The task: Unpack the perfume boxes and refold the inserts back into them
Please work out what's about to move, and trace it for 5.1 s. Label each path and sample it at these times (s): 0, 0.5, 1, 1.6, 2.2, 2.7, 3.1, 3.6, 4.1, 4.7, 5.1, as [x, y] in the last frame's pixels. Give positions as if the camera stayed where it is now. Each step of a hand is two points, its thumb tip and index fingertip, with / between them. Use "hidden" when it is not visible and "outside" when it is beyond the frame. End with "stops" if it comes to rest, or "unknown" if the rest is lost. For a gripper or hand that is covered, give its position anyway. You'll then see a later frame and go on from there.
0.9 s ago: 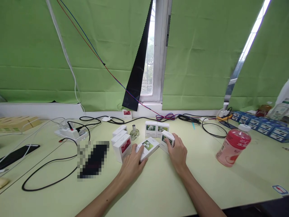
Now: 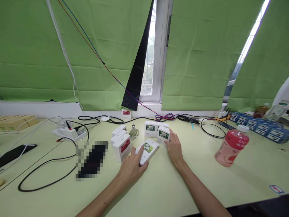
left hand: [146, 160]/[143, 146] [146, 161]/[143, 146] [147, 162]/[145, 147] [148, 158]/[144, 146] [148, 152]/[147, 150] [151, 160]/[148, 148] [148, 163]/[150, 149] [144, 160]/[149, 150] [149, 162]/[148, 150] [149, 164]/[149, 155] [148, 164]/[148, 147]
right hand: [168, 140]/[169, 128] [169, 141]/[171, 128] [167, 141]/[169, 130] [168, 139]/[166, 139] [166, 138]/[163, 145] [167, 137]/[163, 142] [165, 139]/[163, 142] [160, 143]/[158, 147] [155, 148]/[152, 153] [153, 148]/[147, 152] [156, 142]/[155, 145]

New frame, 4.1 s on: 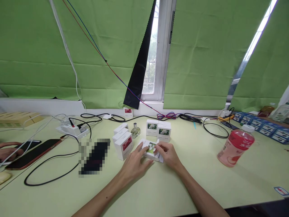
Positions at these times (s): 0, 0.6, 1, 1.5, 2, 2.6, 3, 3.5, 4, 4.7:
left hand: [151, 160]/[149, 148] [150, 162]/[151, 153] [149, 162]/[149, 145] [149, 162]/[154, 145] [147, 159]/[152, 144] [146, 159]/[152, 144] [146, 159]/[152, 145] [145, 158]/[152, 145] [145, 158]/[151, 144] [146, 162]/[151, 144]
right hand: [156, 146]/[154, 151] [154, 146]/[148, 151] [158, 140]/[156, 144] [159, 144]/[159, 142] [159, 156]/[154, 144] [159, 155]/[154, 146] [159, 154]/[154, 146] [157, 152]/[155, 146] [157, 152]/[155, 146] [161, 149]/[158, 143]

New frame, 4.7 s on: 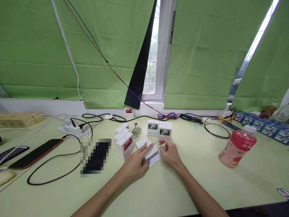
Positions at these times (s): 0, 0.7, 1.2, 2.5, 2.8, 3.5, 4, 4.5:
white perfume box with green picture: [149, 151] [152, 158] [155, 161] [154, 160] [152, 158] [149, 157] stops
round glass perfume bottle: [136, 131] [136, 131] [136, 132] [136, 133] [137, 133] [145, 132] [159, 137] [164, 143]
left hand: [147, 162]/[152, 144] [154, 171]/[158, 151] [158, 181]/[159, 156] [157, 176]/[160, 153] [155, 169]/[159, 151] [152, 166]/[155, 149] [154, 166]/[157, 148] [154, 164]/[156, 147]
right hand: [162, 149]/[159, 143] [143, 132]/[137, 123] [142, 133]/[133, 125] [138, 135]/[135, 127] [139, 135]/[136, 126] [148, 133]/[147, 119] [162, 139]/[163, 126] [167, 140]/[170, 133]

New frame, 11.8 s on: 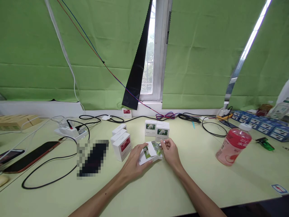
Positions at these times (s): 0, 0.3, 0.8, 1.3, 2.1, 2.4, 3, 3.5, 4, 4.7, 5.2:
right hand: [161, 140]/[163, 144] [160, 140]/[163, 145] [160, 140]/[164, 146] [161, 140]/[165, 147] [160, 141]/[164, 147] [160, 141]/[163, 147] [160, 141]/[163, 148] [159, 141]/[162, 148] [160, 141]/[163, 149] [158, 142]/[161, 149] [158, 143]/[159, 150]

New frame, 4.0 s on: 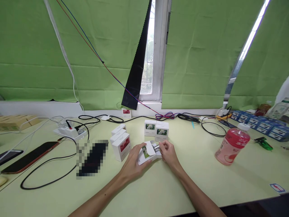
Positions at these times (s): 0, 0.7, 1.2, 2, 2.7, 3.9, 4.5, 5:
right hand: [159, 141]/[162, 149] [158, 142]/[160, 149] [157, 143]/[159, 150] [156, 144]/[159, 151] [156, 145]/[156, 152] [154, 147]/[154, 156] [156, 143]/[152, 152] [159, 140]/[157, 143]

